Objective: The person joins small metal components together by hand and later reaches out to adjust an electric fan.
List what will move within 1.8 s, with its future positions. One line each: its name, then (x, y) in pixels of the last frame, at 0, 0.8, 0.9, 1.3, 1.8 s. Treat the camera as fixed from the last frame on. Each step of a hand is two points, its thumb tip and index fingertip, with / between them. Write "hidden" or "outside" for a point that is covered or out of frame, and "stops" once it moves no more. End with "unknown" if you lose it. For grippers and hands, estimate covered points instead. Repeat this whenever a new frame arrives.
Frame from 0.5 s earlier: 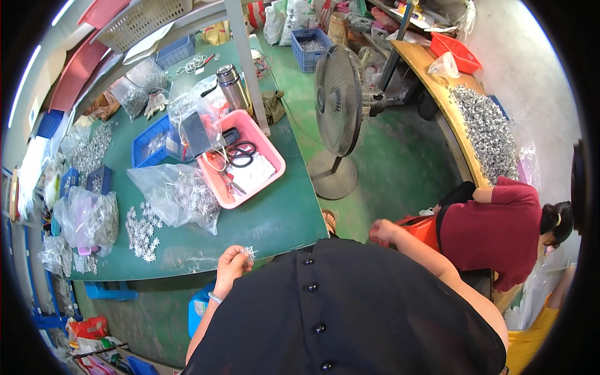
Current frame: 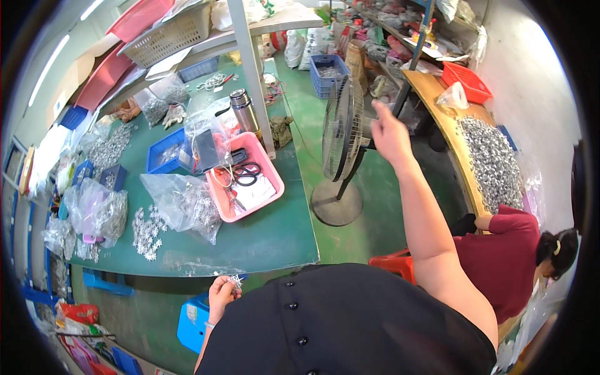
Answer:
small silver metal components: (235, 281) (237, 317) (241, 321) (222, 341) (210, 353)
left hand: (231, 281)/(232, 283) (236, 320)/(236, 320) (237, 323)/(238, 323) (218, 342)/(220, 343) (207, 351)/(208, 351)
right hand: (376, 123)/(378, 104) (356, 172)/(354, 163) (360, 182)/(356, 173) (368, 150)/(364, 145) (342, 276)/(346, 278)

